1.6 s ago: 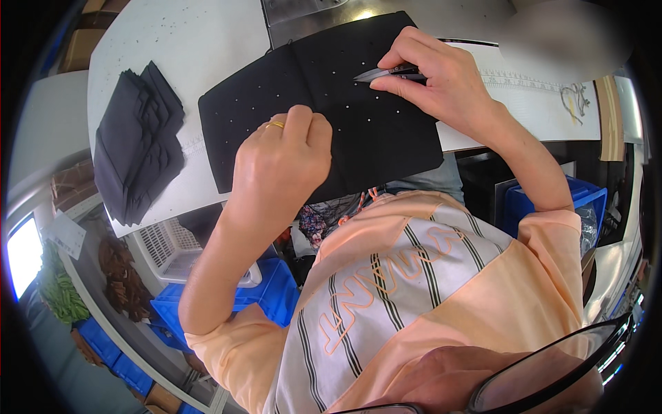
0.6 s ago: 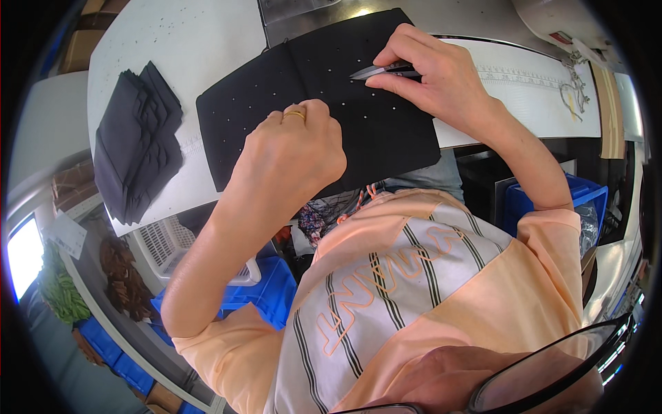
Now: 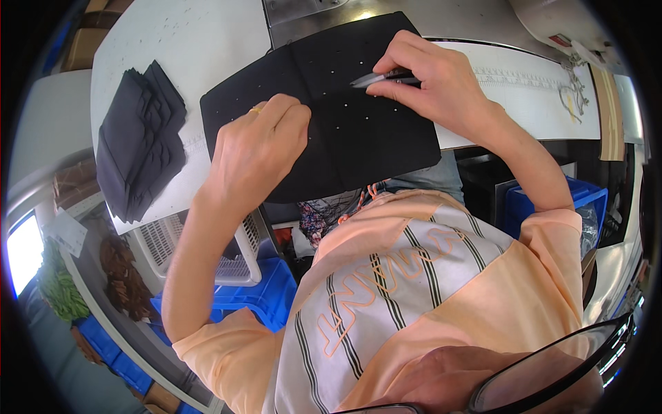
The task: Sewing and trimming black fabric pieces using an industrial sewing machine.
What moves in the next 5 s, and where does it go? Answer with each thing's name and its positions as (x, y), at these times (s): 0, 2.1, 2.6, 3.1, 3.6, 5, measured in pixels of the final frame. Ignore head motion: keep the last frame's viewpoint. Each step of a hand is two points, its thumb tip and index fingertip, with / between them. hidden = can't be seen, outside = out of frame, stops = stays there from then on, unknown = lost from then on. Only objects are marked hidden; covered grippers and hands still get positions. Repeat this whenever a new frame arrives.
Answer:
black-handled thread snips: (383, 78) (349, 100) (343, 103) (345, 99) (349, 106) (348, 104)
left hand: (296, 130)/(297, 122) (318, 178)/(319, 159) stops
right hand: (371, 93)/(386, 74) (347, 112)/(351, 91) (339, 112)/(345, 92) (340, 111)/(348, 91) (348, 116)/(354, 96) (341, 117)/(352, 98)

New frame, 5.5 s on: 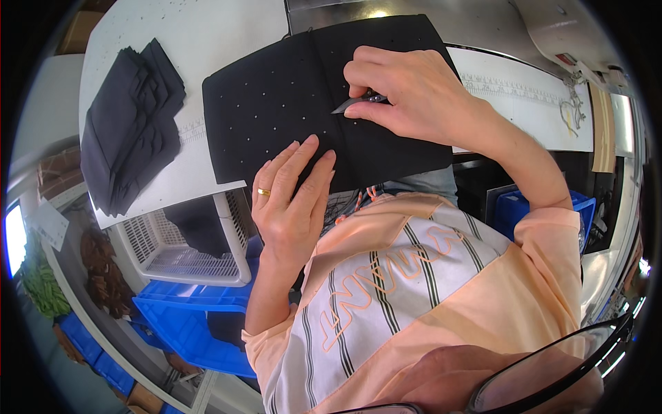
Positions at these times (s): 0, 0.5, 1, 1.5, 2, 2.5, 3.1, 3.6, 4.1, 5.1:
black-handled thread snips: (361, 101) (361, 100) (360, 96) (359, 95) (382, 76) (386, 61) (487, 69) (478, 91) (480, 91) (492, 55)
black studded fabric panel: (329, 107) (329, 107) (329, 107) (329, 107) (329, 107) (329, 107) (331, 102) (354, 137) (356, 136) (366, 135)
right hand: (354, 110)/(368, 93) (355, 112)/(367, 91) (351, 108)/(365, 86) (354, 107)/(369, 88) (373, 94)/(384, 72) (374, 78)/(385, 58) (472, 73)/(475, 63) (464, 102)/(468, 84) (465, 102)/(468, 82) (471, 51)/(478, 44)

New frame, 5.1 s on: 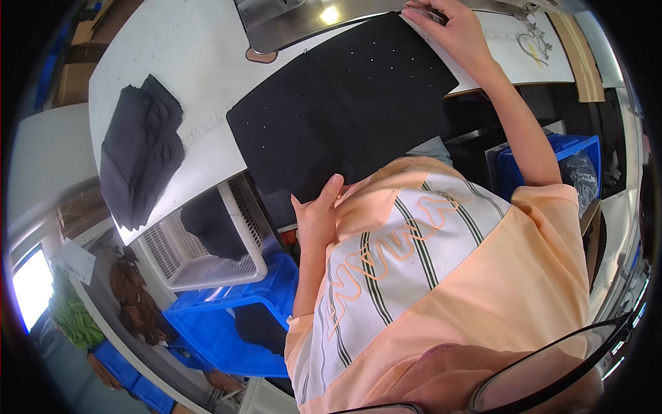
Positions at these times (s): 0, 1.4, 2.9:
black-handled thread snips: (428, 12) outside (440, 30)
black studded fabric panel: (336, 114) (213, 339) hidden
left hand: (338, 175)/(319, 157) (236, 363)/(212, 351) (279, 160)/(269, 132)
right hand: (408, 15)/(413, 7) outside (422, 28)/(408, 16)

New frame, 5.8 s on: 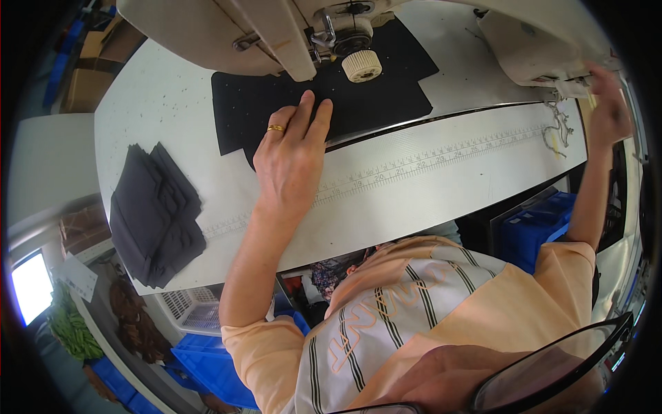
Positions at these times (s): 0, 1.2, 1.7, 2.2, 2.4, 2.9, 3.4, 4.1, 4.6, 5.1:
black-handled thread snips: hidden (471, 63) (478, 57) (470, 103) (408, 183) (339, 209) (335, 208) (438, 101) (171, 200) (313, 206)
black studded fabric panel: (316, 88) (312, 83) (315, 203) (317, 210) (317, 210) (317, 210) (317, 210) (241, 223) (275, 368) (241, 386)
black studded fabric panel: hidden hidden hidden hidden hidden hidden hidden hidden (144, 227) (213, 224)
left hand: (316, 136)/(323, 102) (312, 132)/(318, 94) (321, 255)/(324, 230) (300, 221)/(293, 214) (311, 214)/(303, 210) (303, 214)/(300, 202) (307, 218)/(306, 199) (221, 312)/(208, 298) (288, 374)/(276, 370) (253, 280)/(230, 271)
right hand: (545, 79)/(541, 65) (465, 64)/(453, 39) (461, 51)/(455, 36) (449, 108)/(445, 78) (395, 196)/(401, 172) (341, 220)/(350, 202) (338, 217)/(345, 201) (406, 110)/(411, 93) (166, 194)/(158, 196) (306, 210)/(283, 212)

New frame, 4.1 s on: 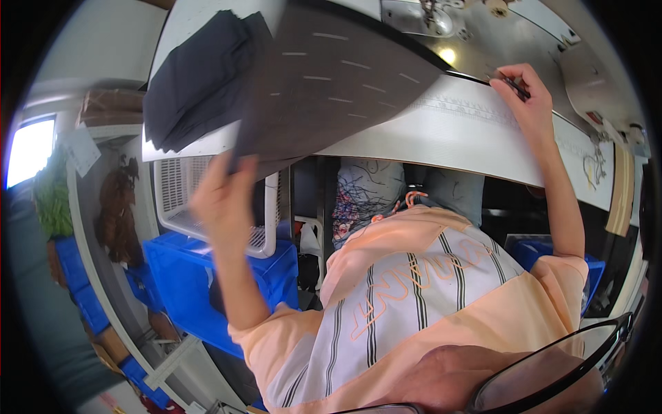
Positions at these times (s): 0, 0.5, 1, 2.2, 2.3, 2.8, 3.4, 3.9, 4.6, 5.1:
black-handled thread snips: (515, 88) (240, 66) (398, 106) hidden hidden hidden (574, 131) (563, 113) (569, 108) (475, 120)
black studded fabric panel: (326, 88) (243, 301) (233, 295) stops
black studded fabric panel: hidden (196, 80) (285, 86) (428, 32) (427, 32) (427, 31) (426, 29) (425, 28) (386, 114) (385, 112)
left hand: (241, 181)/(236, 159) (253, 312)/(243, 304) (287, 170)/(273, 145) (402, 66)/(429, 48) (400, 65)/(429, 47) (401, 63)/(429, 45) (408, 64)/(428, 44) (406, 66)/(428, 38) (368, 192)/(380, 164) (381, 111)/(375, 106)
right hand: (488, 83)/(496, 73) (240, 58)/(230, 57) (387, 110)/(369, 99) unknown

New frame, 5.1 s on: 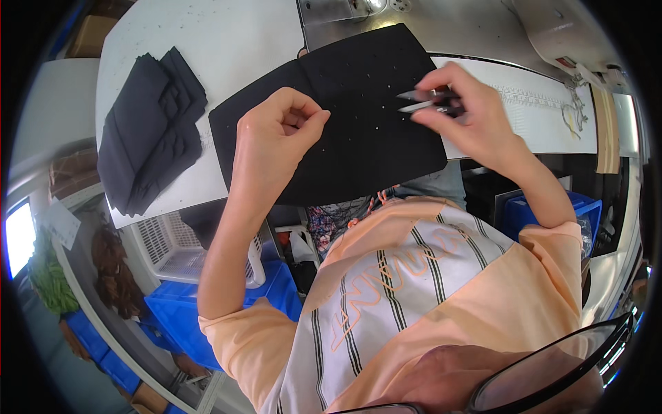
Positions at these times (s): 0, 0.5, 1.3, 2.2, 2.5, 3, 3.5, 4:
black-handled thread snips: (432, 100) (354, 114) (363, 120) (374, 98) (368, 118) (359, 126) (382, 156) (378, 146)
black studded fabric panel: (327, 119) (327, 119) (328, 122) (330, 120) (329, 121) (329, 123) (334, 126) (347, 158)
left hand: (323, 118)/(316, 114) (318, 112)/(313, 93) (325, 196)/(324, 180) (319, 147)/(323, 143) (314, 156)/(316, 152) (339, 189)/(333, 166) (323, 180)/(340, 162) (347, 197)/(334, 170)
right hand: (418, 116)/(425, 86) (352, 127)/(362, 106) (364, 132)/(366, 111) (369, 111)/(375, 87) (368, 127)/(372, 103) (360, 139)/(371, 121) (379, 168)/(382, 144) (378, 164)/(374, 136)

